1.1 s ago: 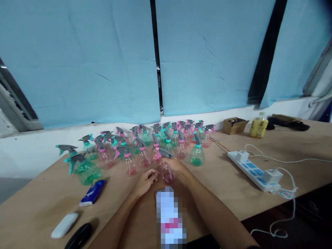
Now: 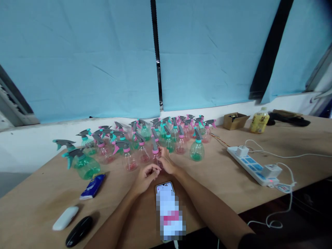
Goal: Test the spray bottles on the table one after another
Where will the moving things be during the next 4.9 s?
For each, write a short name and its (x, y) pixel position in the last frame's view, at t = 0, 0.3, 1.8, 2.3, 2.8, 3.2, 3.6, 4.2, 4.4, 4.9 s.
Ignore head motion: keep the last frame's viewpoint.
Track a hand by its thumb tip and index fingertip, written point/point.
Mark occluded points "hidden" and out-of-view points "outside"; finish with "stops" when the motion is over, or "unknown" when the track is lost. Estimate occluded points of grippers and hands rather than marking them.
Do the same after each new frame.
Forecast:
pink spray bottle with grey trigger: (157, 156) (145, 161) (107, 180) stops
pink spray bottle with grey trigger: (129, 157) (129, 157) (129, 157) (130, 159) (153, 162) (163, 165) stops
right hand: (159, 157)/(156, 149) (153, 162)/(147, 156) (163, 146)/(152, 156) (162, 147)/(153, 154) (152, 159)/(154, 145) (161, 156)/(158, 156) stops

